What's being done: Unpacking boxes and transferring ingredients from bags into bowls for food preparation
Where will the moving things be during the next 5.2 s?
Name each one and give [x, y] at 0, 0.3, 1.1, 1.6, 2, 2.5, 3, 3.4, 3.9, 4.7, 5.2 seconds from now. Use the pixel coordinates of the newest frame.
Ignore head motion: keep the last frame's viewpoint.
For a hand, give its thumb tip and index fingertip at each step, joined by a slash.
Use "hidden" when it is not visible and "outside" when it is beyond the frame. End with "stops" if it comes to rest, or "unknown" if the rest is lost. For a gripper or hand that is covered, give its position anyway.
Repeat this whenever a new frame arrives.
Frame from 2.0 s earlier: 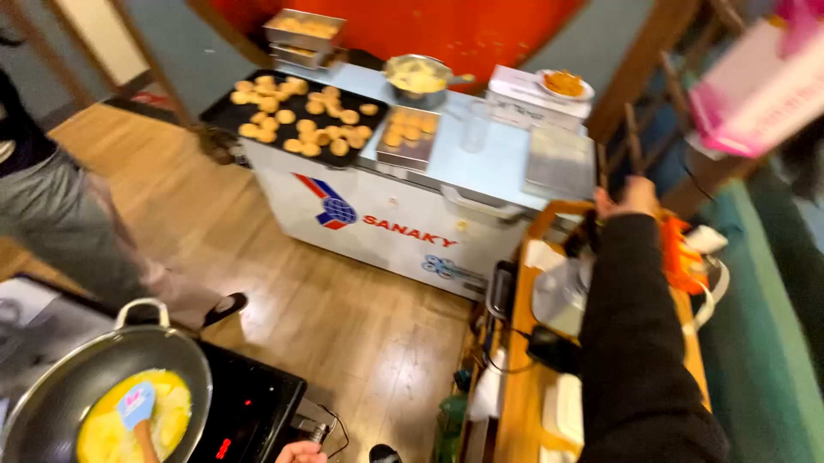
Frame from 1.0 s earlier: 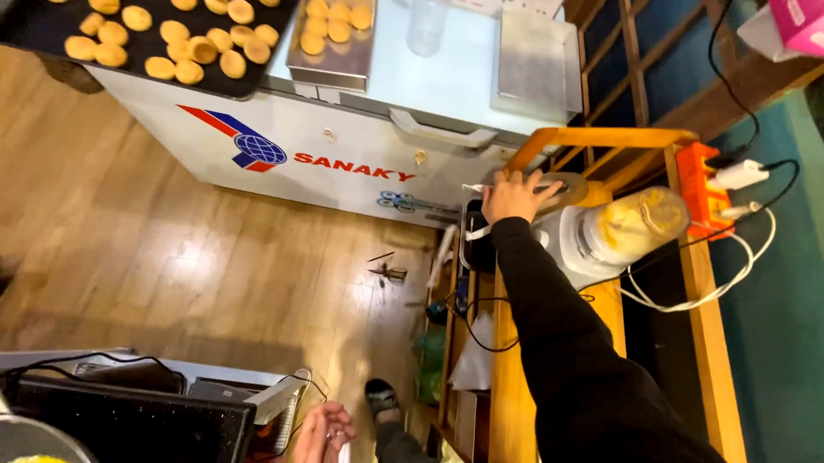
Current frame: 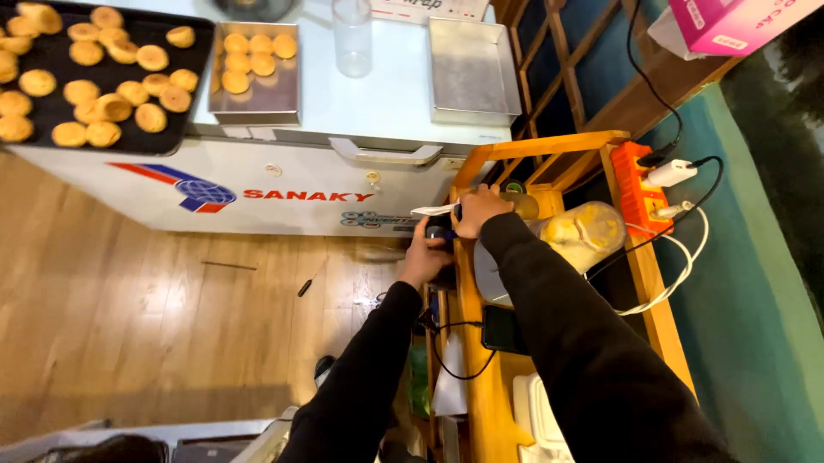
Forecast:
black marker pen: [376, 324] [376, 324] [376, 324] [376, 324] [376, 324] [376, 324] [376, 324] [368, 325] [355, 363] [387, 273] [332, 322]
thin white wrapped straw: hidden hidden [325, 329] [325, 329] [325, 329] [325, 329] [325, 329] [325, 329] [317, 327] [358, 339] [328, 309]
flat white paper packet: [434, 210] [434, 210] [434, 210] [434, 210] [434, 210] [434, 210] [434, 210] [434, 210] [434, 210] [389, 264] [330, 302]
small orange and blue box: hidden [456, 227] [485, 186] [541, 179] [551, 182] [564, 196] stops
left hand: [453, 259]/[422, 218] [465, 244]/[424, 205] [472, 205]/[474, 172] [391, 231]/[386, 217] [333, 311]/[327, 309] [273, 341]/[271, 343] [299, 321]/[296, 322] [330, 326]/[327, 332] [324, 326]/[316, 327] [354, 351]/[351, 352] [337, 307]/[339, 318]
right hand: [464, 226]/[463, 209] [484, 210]/[479, 201] [480, 210]/[512, 186] [521, 179]/[587, 195] [534, 189]/[573, 192] [372, 253]/[380, 236] [368, 333]/[375, 333] [370, 326]/[372, 321] [359, 360]/[360, 355] [384, 278]/[392, 277] [337, 326]/[334, 316]

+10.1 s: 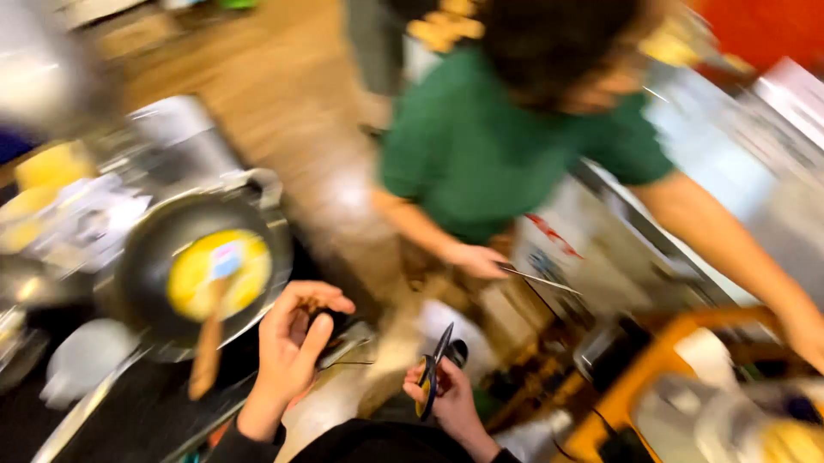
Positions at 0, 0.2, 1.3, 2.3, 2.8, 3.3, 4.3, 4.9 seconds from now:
scissors with blue and yellow handles: [434, 370] [292, 416] outside outside outside outside outside outside
left hand: [328, 318]/[338, 298] outside outside outside outside outside outside outside
right hand: [405, 386]/[416, 374] [279, 447]/[279, 415] outside outside outside outside outside outside

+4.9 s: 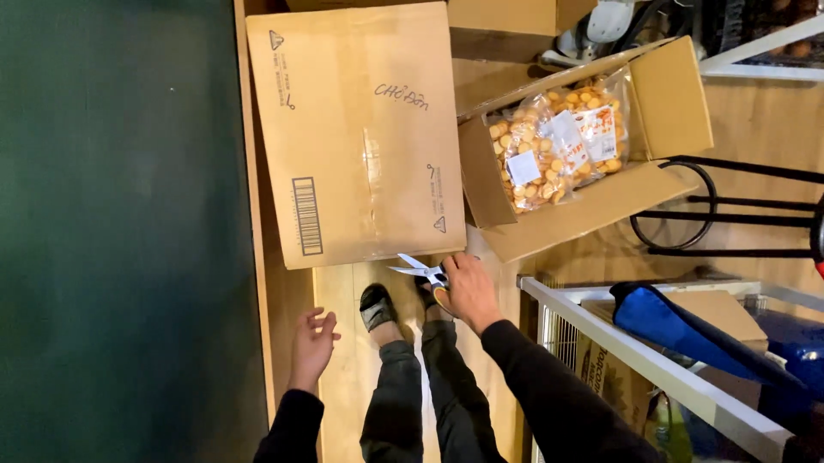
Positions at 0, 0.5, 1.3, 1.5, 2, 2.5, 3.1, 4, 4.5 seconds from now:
scissors with blue and yellow handles: [431, 275] [417, 288] [387, 296] [390, 299] [410, 292] [400, 293] [402, 295] [409, 286] [397, 295]
left hand: [331, 315]/[326, 312] [330, 281]/[321, 272] [310, 321]/[311, 321] [309, 325]/[312, 325] [328, 301]/[329, 302] [337, 261]/[344, 263] [345, 260]/[337, 266] [330, 248]/[333, 252] [317, 249]/[327, 251]
right hand: [433, 288]/[448, 274] [418, 308]/[436, 294] [374, 312]/[402, 312] [381, 312]/[403, 316] [416, 313]/[430, 299] [395, 310]/[413, 310] [400, 314]/[417, 313] [421, 304]/[426, 297] [397, 318]/[416, 297]

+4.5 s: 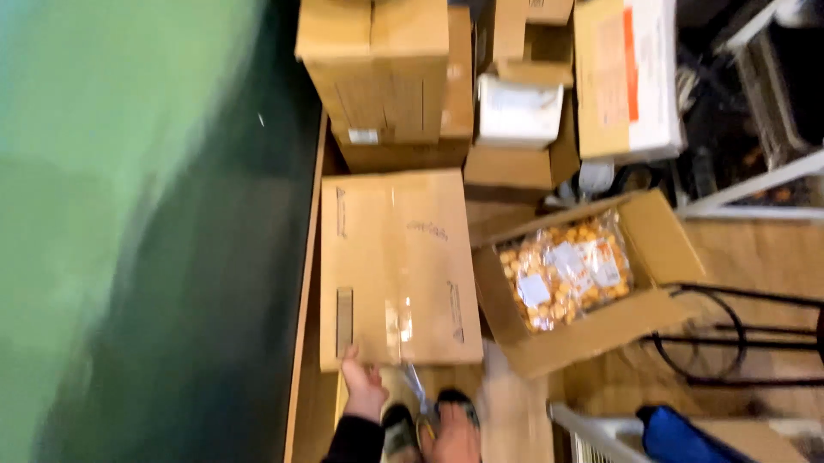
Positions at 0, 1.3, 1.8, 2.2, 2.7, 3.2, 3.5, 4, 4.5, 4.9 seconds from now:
scissors with blue and yellow handles: [422, 401] [403, 393] [403, 388] [400, 373] [402, 355] [412, 255] [410, 232] [405, 244] [418, 185] [433, 189]
left hand: [356, 347]/[363, 351] [365, 347]/[371, 366] [387, 358]/[380, 371] [384, 359]/[380, 366] [386, 362]/[378, 375] [386, 362]/[367, 382] [376, 345]/[378, 350] [363, 344]/[375, 355] stops
right hand: [422, 427]/[441, 406] [392, 398]/[397, 408] [390, 399]/[393, 408] [390, 381]/[397, 388] [392, 369]/[398, 372] [406, 257]/[407, 263] [404, 237]/[402, 248] [404, 250]/[400, 255] [416, 187]/[413, 195] [450, 190]/[450, 181]

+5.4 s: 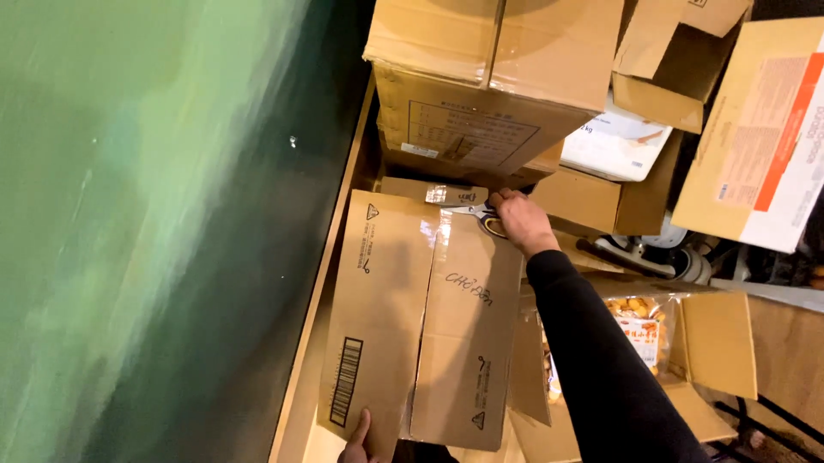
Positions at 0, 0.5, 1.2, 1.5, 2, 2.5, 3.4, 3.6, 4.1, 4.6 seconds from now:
scissors with blue and yellow handles: [480, 213] [462, 190] [480, 250] [530, 276] [569, 336] [615, 410] [526, 404] [533, 398] [551, 354] [598, 399]
cardboard box with handwriting and barcode: [422, 322] [416, 315] [425, 315] [428, 320] [455, 318] [455, 323] [434, 302] [437, 299] [451, 271] [457, 272]
left hand: [367, 411]/[364, 419] [317, 430]/[318, 410] [468, 361]/[448, 382] [506, 403]/[503, 397] [459, 382]/[464, 352] [448, 408]/[427, 399] [339, 368]/[340, 370] [357, 373]/[335, 387] [366, 344]/[359, 340] [460, 363]/[450, 323]
right hand: [499, 212]/[497, 206] [484, 197]/[476, 180] [458, 250]/[457, 263] [510, 277]/[519, 296] [561, 353]/[588, 357] [586, 411]/[611, 424] [505, 417]/[516, 398] [509, 407]/[529, 396] [526, 372]/[545, 371] [567, 397]/[581, 416]

